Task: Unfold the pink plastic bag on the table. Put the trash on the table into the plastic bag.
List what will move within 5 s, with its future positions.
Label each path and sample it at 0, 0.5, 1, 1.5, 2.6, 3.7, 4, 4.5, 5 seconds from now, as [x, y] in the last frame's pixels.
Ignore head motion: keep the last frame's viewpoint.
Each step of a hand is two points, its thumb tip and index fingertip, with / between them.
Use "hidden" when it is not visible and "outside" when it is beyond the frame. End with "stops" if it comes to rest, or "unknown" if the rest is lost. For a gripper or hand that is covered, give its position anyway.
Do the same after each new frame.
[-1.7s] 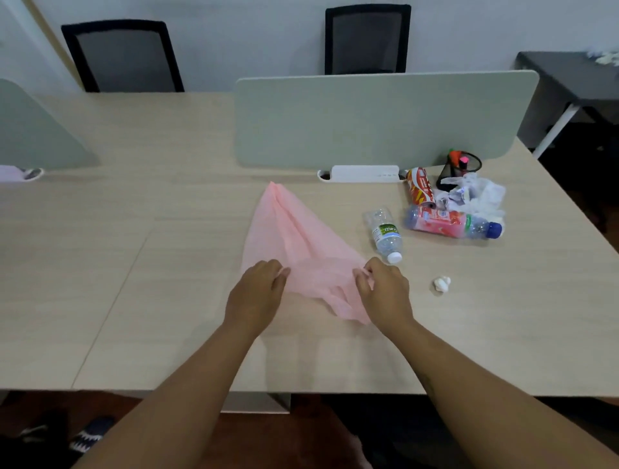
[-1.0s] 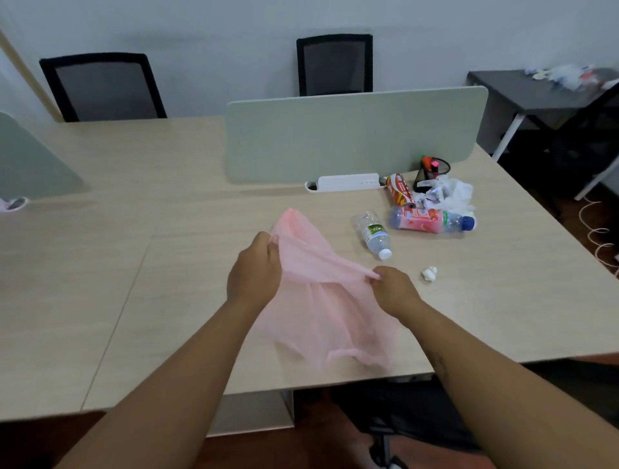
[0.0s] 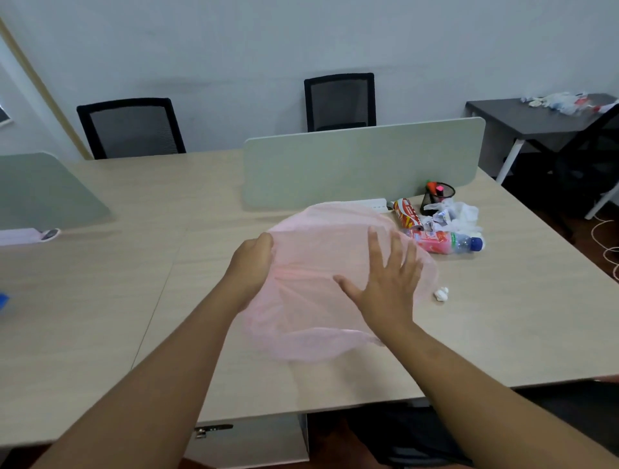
pink plastic bag: [324, 280] [284, 318] [318, 313] [347, 314] [368, 312] [398, 289] [401, 291] [395, 288] [391, 285]
clear bottle with white cap: [385, 256] [385, 256] [385, 256] [385, 256] [426, 263] [420, 269] stops
pink-label bottle with blue cap: [443, 242] [443, 242] [443, 242] [443, 242] [443, 242] [455, 266] [406, 272] [389, 273] [389, 273]
crumpled white tissue: [464, 219] [464, 219] [464, 219] [464, 219] [464, 219] [464, 219] [464, 219] [464, 219] [433, 265]
left hand: [266, 243]/[272, 256] [258, 288]/[228, 248] [257, 260]/[255, 272] [308, 273]/[308, 290] [338, 266]/[335, 291] [382, 241]/[372, 259] [387, 234]/[377, 255] [383, 262]/[378, 279] [382, 249]/[374, 267]
right hand: [338, 274]/[373, 229] [339, 252]/[332, 262] [377, 285]/[388, 283] [435, 298]/[433, 282] [432, 297]/[431, 269] [471, 302]/[478, 276] [424, 292]/[414, 265] [441, 244]/[451, 216] [438, 285]/[435, 278]

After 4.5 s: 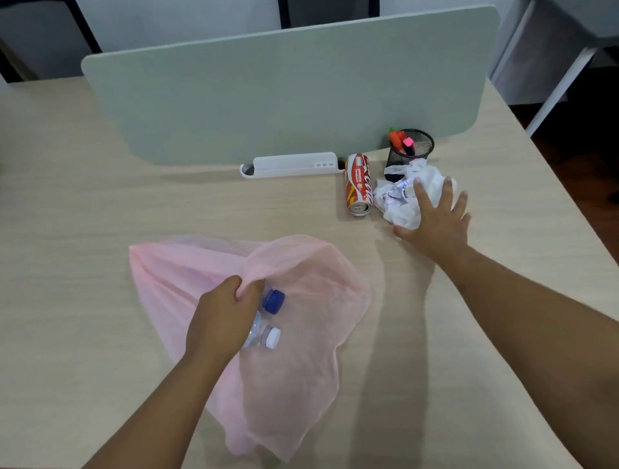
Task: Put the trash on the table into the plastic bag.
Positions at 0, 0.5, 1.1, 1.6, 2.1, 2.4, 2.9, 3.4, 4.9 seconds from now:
pink plastic bag: [266, 324] [258, 321] [250, 322] [270, 333] [251, 333] [261, 335] [244, 332] [247, 330] [262, 329]
crumpled white tissue: [432, 193] [345, 283] [283, 328] stops
wad of printed paper and tissue: [399, 193] [399, 193] [399, 193] [390, 258] [266, 282] [314, 288] [284, 273] [279, 285] [310, 290]
left hand: [254, 281]/[244, 306] [256, 260]/[241, 288] [244, 256]/[239, 283] [250, 274]/[247, 303] [234, 245]/[228, 278] [239, 256]/[231, 290] [240, 246]/[236, 281] [237, 235]/[239, 273] [252, 249]/[252, 281]
right hand: [392, 232]/[416, 188] [350, 311]/[351, 297] [382, 311]/[399, 247] [412, 286]/[411, 279] [278, 323]/[269, 280] [333, 302]/[328, 261] [294, 298]/[281, 284] [301, 296]/[302, 308] [334, 293]/[325, 287]

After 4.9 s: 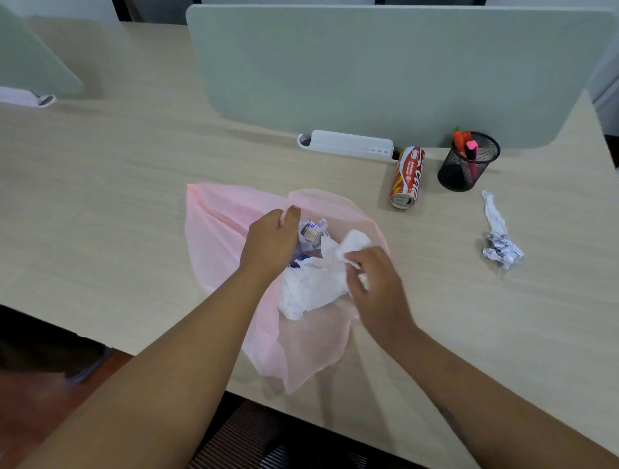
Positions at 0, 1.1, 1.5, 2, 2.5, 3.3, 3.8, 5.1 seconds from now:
pink plastic bag: [282, 280] [282, 274] [281, 281] [284, 276] [278, 269] [282, 268] [306, 178] [354, 237]
wad of printed paper and tissue: [334, 247] [332, 221] [332, 221] [332, 221] [332, 221] [332, 221] hidden hidden
crumpled paper with tissue strip: [501, 245] [344, 273] [340, 255] [340, 255] [340, 255] [340, 255] hidden hidden
red cola can: [407, 177] [407, 177] [407, 177] [395, 205] [307, 217] [318, 226] [253, 210] hidden
left hand: [291, 208]/[284, 237] [307, 190]/[295, 218] [301, 191]/[291, 218] [292, 175]/[281, 210] [289, 169]/[274, 201] [293, 184]/[290, 212] [155, 57]/[178, 95] [248, 368]/[244, 302]
right hand: [355, 268]/[348, 260] [337, 269]/[339, 267] [391, 209]/[407, 180] [393, 236]/[406, 229] [313, 237]/[304, 214] [387, 271]/[389, 284] [448, 93]/[443, 118] outside/[328, 453]

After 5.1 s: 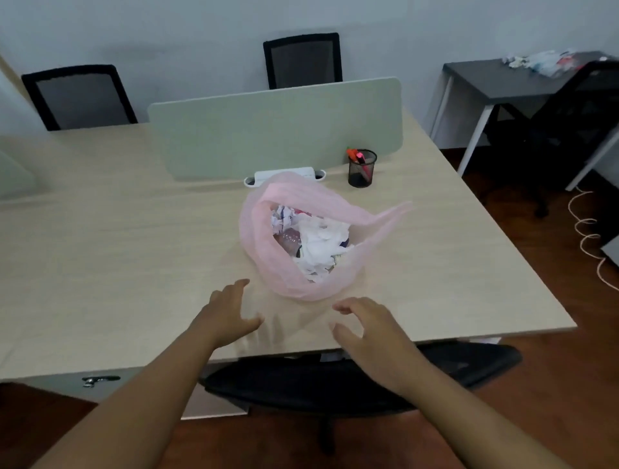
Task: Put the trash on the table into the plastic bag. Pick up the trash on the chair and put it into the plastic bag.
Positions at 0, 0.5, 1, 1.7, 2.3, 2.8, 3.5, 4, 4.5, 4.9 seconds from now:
black mesh office chair: [348, 382] [341, 376] [378, 430] outside outside stops
bunch of crumpled papers and tissues: hidden hidden [330, 376] [330, 376] [410, 452] [405, 457] [387, 465] [395, 456] [445, 412] [428, 287]
crumpled pale yellow tissue: hidden hidden [336, 385] [336, 385] [445, 441] [437, 435] outside [426, 456] [492, 407] [462, 273]
small pale yellow paper ball: hidden hidden hidden [392, 412] [392, 412] [388, 416] [383, 422] [387, 414] [422, 367] [391, 261]
left hand: [263, 317]/[246, 280] [281, 338]/[286, 310] [281, 337]/[283, 314] [307, 348]/[308, 323] [383, 453]/[386, 404] outside/[410, 424] [372, 444]/[395, 427] [382, 442]/[382, 433] [423, 401]/[422, 398] [404, 290]/[401, 276]
right hand: [333, 325]/[331, 305] [310, 376]/[318, 404] [414, 422]/[428, 466] outside outside/[435, 435] outside/[427, 432] outside outside/[419, 465] [469, 433]/[475, 414] [448, 301]/[455, 276]

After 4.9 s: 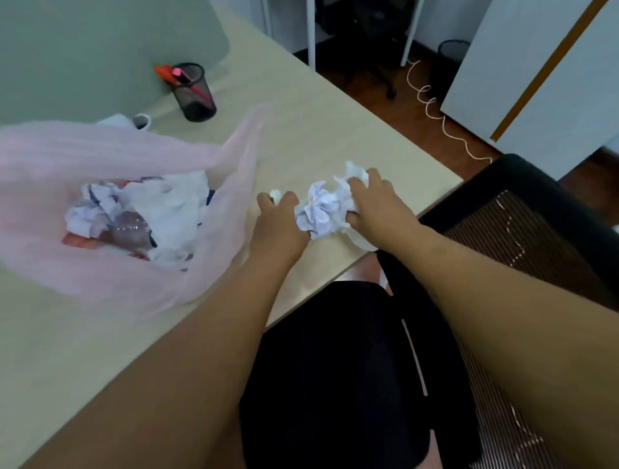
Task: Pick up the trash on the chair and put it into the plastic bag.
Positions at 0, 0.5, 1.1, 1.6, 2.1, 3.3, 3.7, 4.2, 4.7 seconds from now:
pink plastic bag: [126, 213] [126, 213] [126, 213] [126, 213] [126, 213] [126, 213] [169, 213] [147, 204] [153, 208]
black mesh office chair: [426, 353] [426, 353] [435, 378] [418, 374] [371, 378] [319, 329] stops
bunch of crumpled papers and tissues: [327, 207] [296, 218] [296, 218] [296, 218] [296, 218] [296, 218] [281, 203] [91, 186] [105, 193]
crumpled pale yellow tissue: [354, 174] [318, 183] stops
small pale yellow paper ball: [276, 196] [255, 206] stops
left hand: [304, 224]/[294, 208] [281, 275]/[262, 239] [230, 328]/[230, 295] [228, 327]/[230, 296] [228, 329]/[230, 298] [109, 198]/[48, 153] [27, 154]/outside [1, 118]/[21, 165] outside
right hand: [353, 212]/[349, 181] [372, 213]/[372, 160] [590, 322]/outside [549, 349]/[612, 297] [437, 373]/[470, 332] [270, 261]/[269, 200] [272, 212]/[273, 202] [95, 238]/[77, 192] [276, 174]/[270, 134]

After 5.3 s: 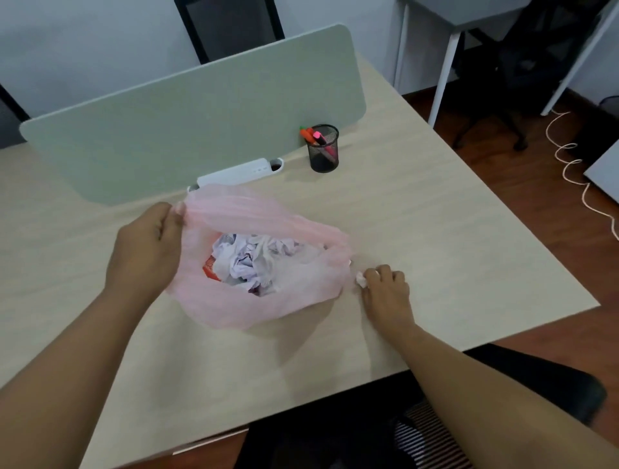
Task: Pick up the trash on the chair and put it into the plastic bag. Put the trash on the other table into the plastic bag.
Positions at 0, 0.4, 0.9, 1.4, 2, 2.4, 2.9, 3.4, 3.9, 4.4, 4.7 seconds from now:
pink plastic bag: [261, 259] [276, 256] [241, 262] [159, 301] [187, 291] [165, 290] [204, 200] [535, 65] outside outside outside
red cola can: [212, 268] [208, 273] [203, 279] [106, 320] [151, 296] [180, 281] [214, 264] [548, 147] outside outside outside
bunch of crumpled papers and tissues: [251, 258] [268, 258] [231, 269] [176, 310] [184, 299] [132, 310] hidden hidden hidden hidden hidden
crumpled pale yellow tissue: [362, 279] [348, 238] [255, 263] [224, 274] [178, 290] [139, 303] hidden hidden hidden hidden hidden
small pale yellow paper ball: [350, 262] [350, 262] [350, 262] [350, 262] [240, 246] hidden hidden hidden hidden hidden hidden
left hand: [176, 206]/[171, 235] [207, 195]/[206, 222] [124, 238]/[126, 267] [27, 282]/[55, 304] [95, 242]/[103, 275] [40, 265]/[65, 290] [13, 147]/[15, 132] outside outside outside outside
right hand: [368, 289]/[370, 287] [351, 247]/[348, 248] [323, 259]/[340, 255] [260, 266]/[269, 242] [226, 259]/[222, 242] [216, 267]/[259, 224] [317, 73]/[311, 71] outside outside outside outside

